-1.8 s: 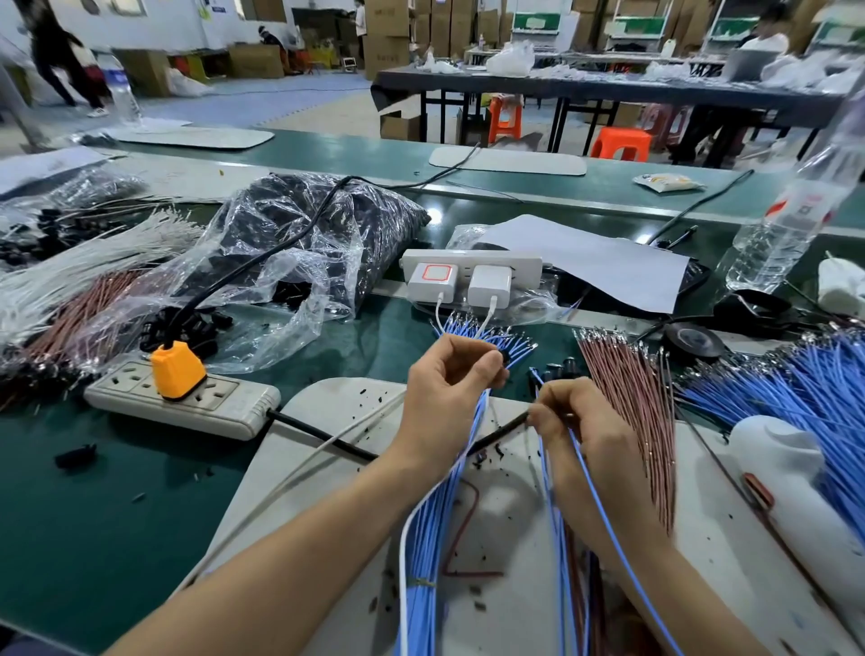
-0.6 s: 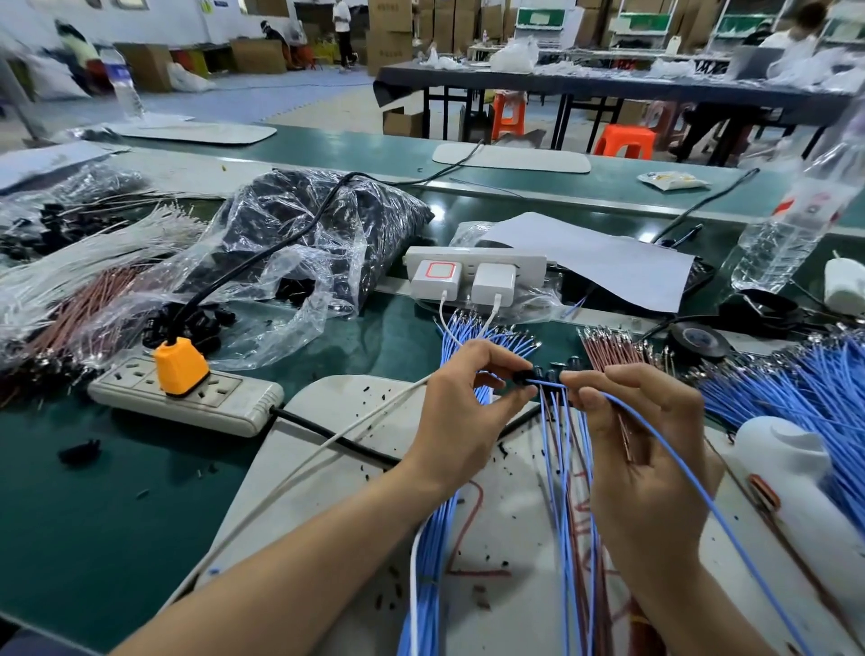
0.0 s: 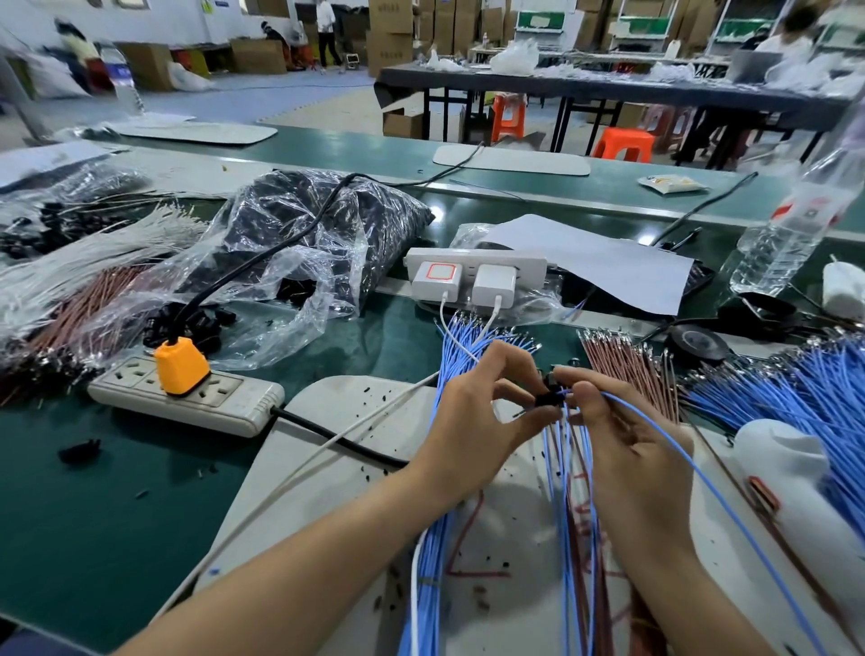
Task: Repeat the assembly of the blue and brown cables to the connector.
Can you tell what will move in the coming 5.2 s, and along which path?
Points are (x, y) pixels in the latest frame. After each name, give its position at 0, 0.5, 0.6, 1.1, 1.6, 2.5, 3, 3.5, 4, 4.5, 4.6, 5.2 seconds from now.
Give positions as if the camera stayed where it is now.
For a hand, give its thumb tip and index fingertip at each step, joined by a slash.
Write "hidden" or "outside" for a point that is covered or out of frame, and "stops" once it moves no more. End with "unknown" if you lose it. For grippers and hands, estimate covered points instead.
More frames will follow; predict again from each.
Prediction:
blue wire: (703, 476) (727, 457) (709, 420) (419, 352) (423, 351) (431, 354) (434, 356) (429, 356) (426, 362) (429, 365) (429, 365) (427, 373)
black connector: (549, 398) (585, 380) (618, 374) (613, 383) (558, 402) (559, 406) (557, 408) (568, 399) (568, 397) (558, 398) stops
left hand: (555, 409)/(538, 386) (514, 381)/(538, 377) (471, 347)/(495, 340) (513, 354)/(525, 324) (544, 394)/(550, 387) (551, 409)/(545, 402) (541, 405)/(536, 405) (543, 399)/(543, 392) (542, 397)/(544, 389) (535, 397)/(537, 393) (533, 397)/(539, 394) (531, 404)/(535, 398)
right hand: (460, 374)/(440, 382) (599, 381)/(589, 377) (632, 369)/(623, 375) (589, 376)/(597, 367) (546, 405)/(557, 389) (542, 407)/(559, 403) (545, 406)/(559, 403) (556, 407)/(560, 392) (542, 400)/(557, 381) (540, 405)/(548, 382) (537, 406)/(546, 384) (529, 410)/(544, 397)

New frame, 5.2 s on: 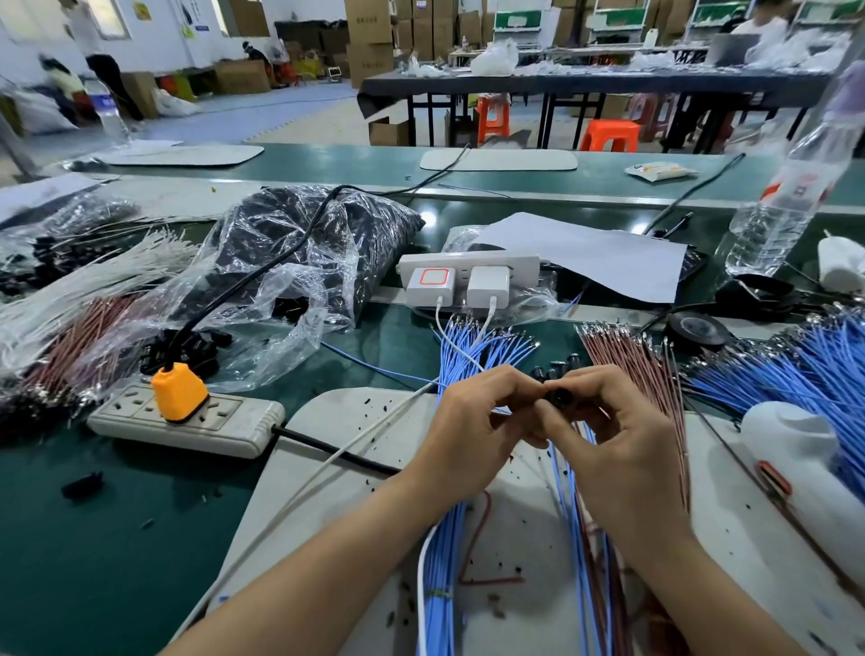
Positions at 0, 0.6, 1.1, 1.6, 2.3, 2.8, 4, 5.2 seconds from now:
blue wire: (427, 380) (431, 384) (430, 373) (434, 374) (433, 373) (426, 361) (421, 384) (422, 371)
black connector: (560, 398) (567, 407) (563, 407) (563, 410) (563, 410) (546, 386) (533, 370) (540, 390)
brown wire: hidden hidden hidden hidden hidden (637, 474) (514, 338) (622, 261)
left hand: (534, 404)/(538, 397) (542, 401)/(544, 394) (535, 407)/(540, 407) (545, 411)/(543, 410) (542, 406)/(541, 409) (545, 398)/(551, 372) (536, 380)/(545, 373) (535, 398)/(545, 377)
right hand: (532, 410)/(546, 396) (538, 411)/(565, 404) (536, 407)/(561, 403) (536, 414)/(565, 411) (542, 410)/(562, 407) (621, 350)/(624, 373) (540, 410)/(553, 424) (642, 349)/(602, 354)

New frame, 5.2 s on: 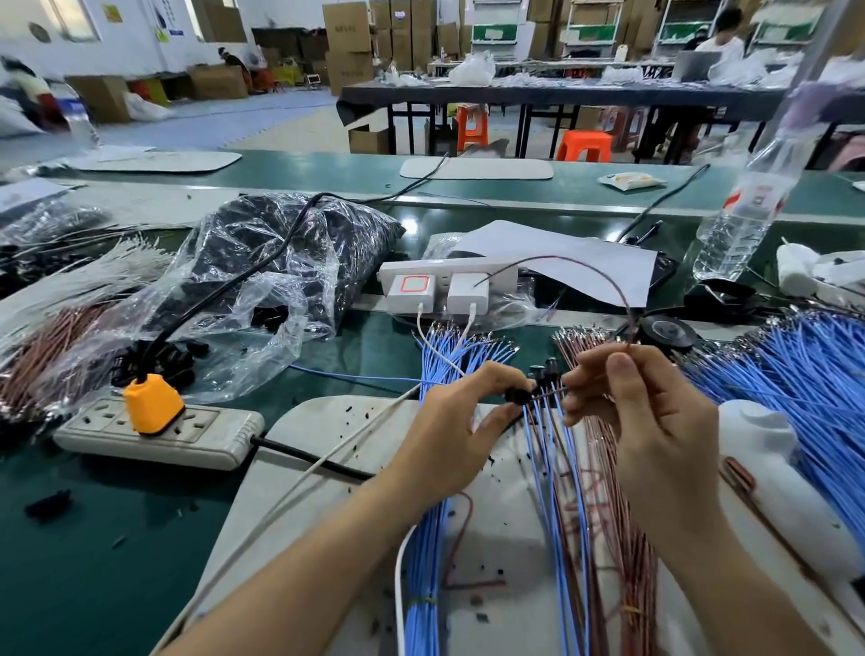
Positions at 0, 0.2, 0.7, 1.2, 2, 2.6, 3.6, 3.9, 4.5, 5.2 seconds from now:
blue wire: (403, 379) (402, 379) (402, 378) (403, 381) (393, 412) (356, 412) (395, 404) (401, 397) (404, 395) (408, 383)
black connector: (519, 395) (518, 395) (517, 397) (519, 400) (521, 385) (449, 344) (540, 399) (544, 406) stops
brown wire: (595, 268) (694, 300) (721, 390) (718, 390) (683, 388) (446, 485) (496, 536) (492, 535) (495, 534) (497, 541)
left hand: (514, 403)/(524, 382) (514, 402)/(522, 381) (512, 402)/(523, 382) (516, 403)/(529, 384) (523, 397)/(525, 376) (449, 345)/(463, 328) (531, 407)/(547, 383) (544, 410)/(548, 385) (537, 412)/(538, 388) (537, 412)/(542, 393)
right hand: (615, 353)/(577, 359) (617, 357)/(586, 367) (608, 364)/(576, 372) (598, 367)/(568, 374) (508, 422)/(516, 361) (535, 603)/(441, 428) (524, 413)/(532, 410) (529, 421)/(537, 410) (525, 420)/(530, 401) (524, 426)/(532, 426)

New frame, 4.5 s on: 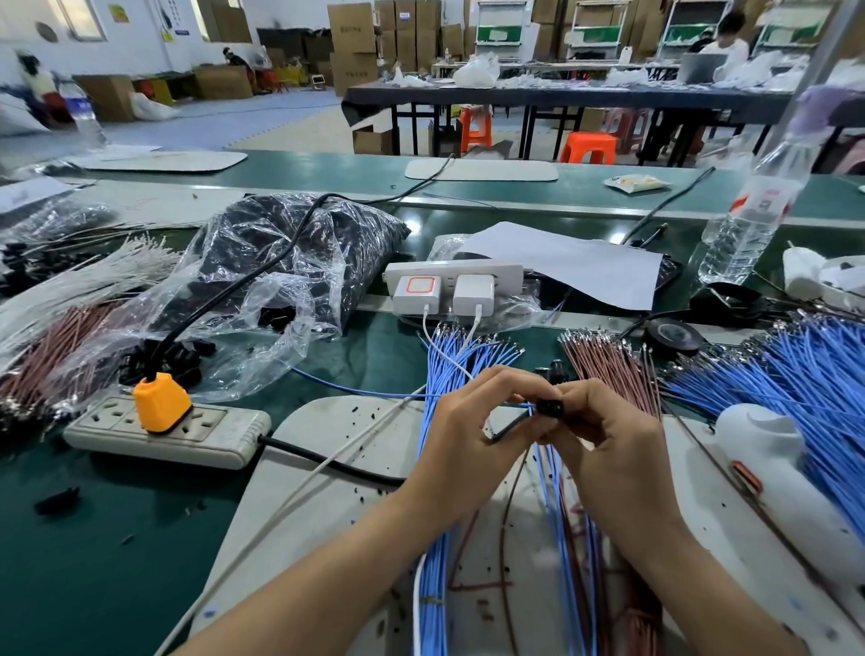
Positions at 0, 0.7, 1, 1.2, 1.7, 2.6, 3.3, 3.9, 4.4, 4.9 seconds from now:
blue wire: (412, 395) (416, 383) (392, 375) (381, 375) (378, 376) (373, 377) (386, 399) (391, 396) stops
black connector: (549, 407) (548, 409) (488, 356) (469, 347) (473, 352) (480, 360) (503, 366) (510, 372) (514, 380) (517, 390)
brown wire: (503, 534) (505, 541) (504, 491) (496, 493) (500, 498) (506, 507) (478, 514) (456, 530) (455, 525) (456, 535)
tiny metal-legged component: hidden hidden hidden hidden hidden (474, 345) (500, 352) (513, 362) (520, 366) (526, 386)
left hand: (544, 413)/(546, 390) (545, 414)/(549, 395) (494, 367)/(493, 353) (474, 355)/(469, 344) unknown
right hand: (532, 421)/(538, 402) (530, 427)/(539, 427) (556, 389)/(539, 371) (525, 320)/(507, 318) (492, 319)/(494, 320) (485, 348)/(482, 327) (504, 359)/(500, 345) (521, 376)/(514, 363) (528, 378)/(526, 377) (531, 393)/(533, 393)

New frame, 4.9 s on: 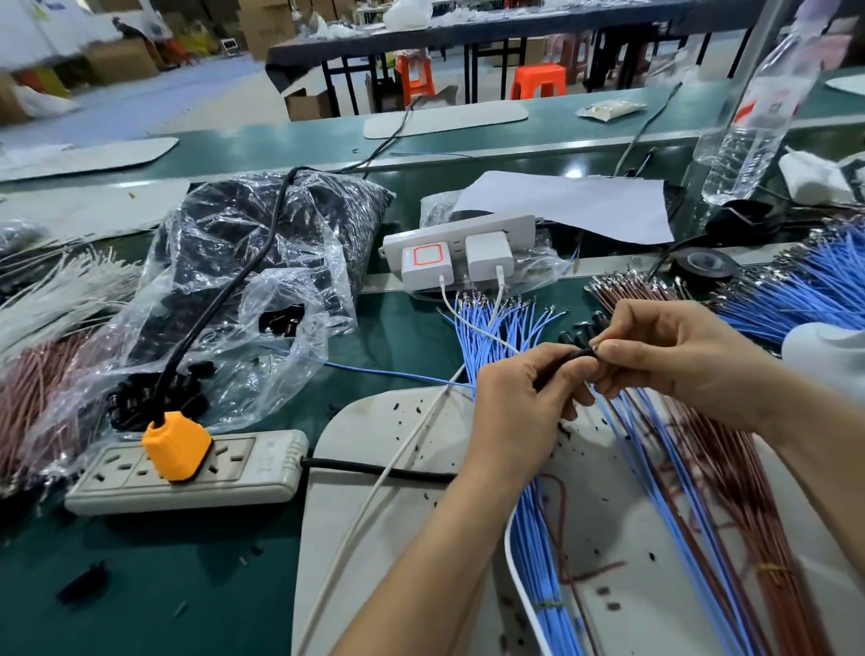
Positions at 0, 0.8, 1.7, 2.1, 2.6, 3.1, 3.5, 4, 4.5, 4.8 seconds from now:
blue wire: (443, 381) (447, 380) (449, 390) (448, 390) (451, 391) (450, 390) (454, 390) (432, 346) (437, 339) (451, 388)
black connector: (581, 354) (580, 337) (588, 340) (586, 345) (591, 347) (593, 349) (598, 345) (555, 333) (563, 338) (589, 343)
brown wire: (547, 521) (557, 542) hidden hidden hidden hidden hidden hidden hidden hidden
tiny metal-legged component: (592, 348) (601, 321) (592, 327) (585, 329) (590, 328) (598, 339) (599, 331) (601, 320) (580, 336) (604, 333)
left hand: (586, 361)/(595, 361) (564, 344)/(573, 327) (577, 345)/(594, 325) (583, 347)/(590, 337) (594, 356)/(592, 346) (588, 352)/(596, 346) (588, 350)/(600, 341) (539, 350)/(561, 321) (551, 350)/(571, 328) (580, 352)/(585, 332)
right hand: (601, 355)/(600, 354) (614, 312)/(614, 307) (593, 326)/(592, 327) (597, 334)/(588, 332) (600, 332)/(611, 345) (608, 348)/(612, 343) (612, 328)/(612, 333) (613, 320)/(605, 308) (581, 334)/(591, 334) (608, 335)/(606, 339)

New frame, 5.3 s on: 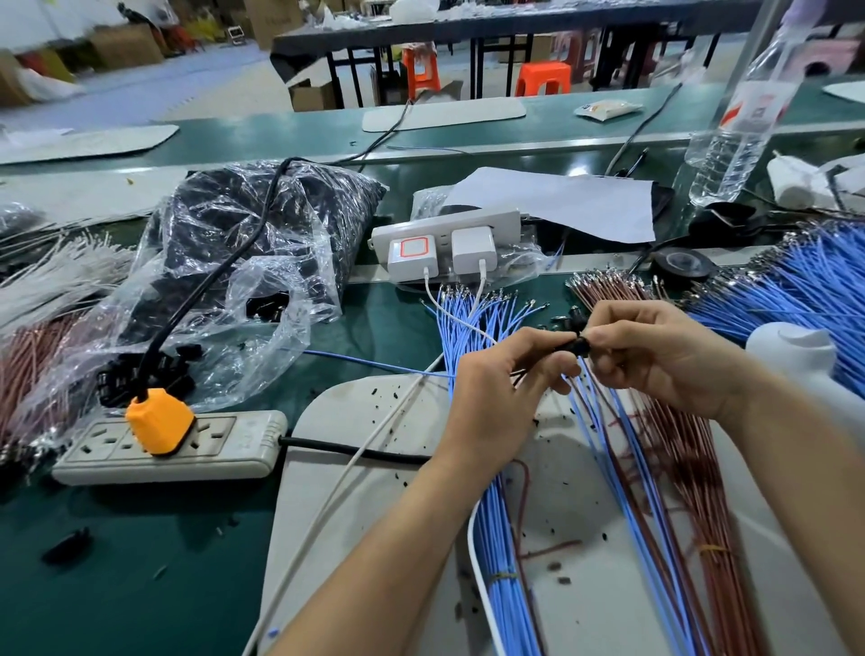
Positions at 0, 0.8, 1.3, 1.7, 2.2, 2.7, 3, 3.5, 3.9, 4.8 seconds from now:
blue wire: (430, 373) (435, 373) (440, 370) (571, 336) (614, 506) (633, 519) (633, 519) (633, 519) hidden hidden
black connector: (574, 348) (578, 359) (582, 346) (745, 237) (591, 318) (568, 330) hidden hidden hidden hidden
brown wire: hidden hidden hidden (578, 327) (625, 485) hidden hidden hidden hidden hidden
blue wire: hidden hidden hidden hidden hidden hidden (487, 471) (491, 463) (514, 374) (617, 314)
left hand: (565, 356)/(565, 339) (571, 370)/(575, 357) (571, 353)/(599, 332) (534, 346)/(567, 326) (524, 414)/(510, 402) (410, 376)/(427, 379) (500, 415)/(466, 416) (506, 401)/(493, 411) (529, 435)/(511, 418) (287, 317)/(284, 314)
right hand: (585, 341)/(597, 348) (602, 357)/(593, 360) (611, 325)/(539, 346) (763, 209)/(717, 228) (588, 311)/(592, 304) (581, 320)/(571, 310) (550, 336)/(543, 330) (493, 390)/(506, 416) (510, 367)/(518, 388) (629, 276)/(591, 280)

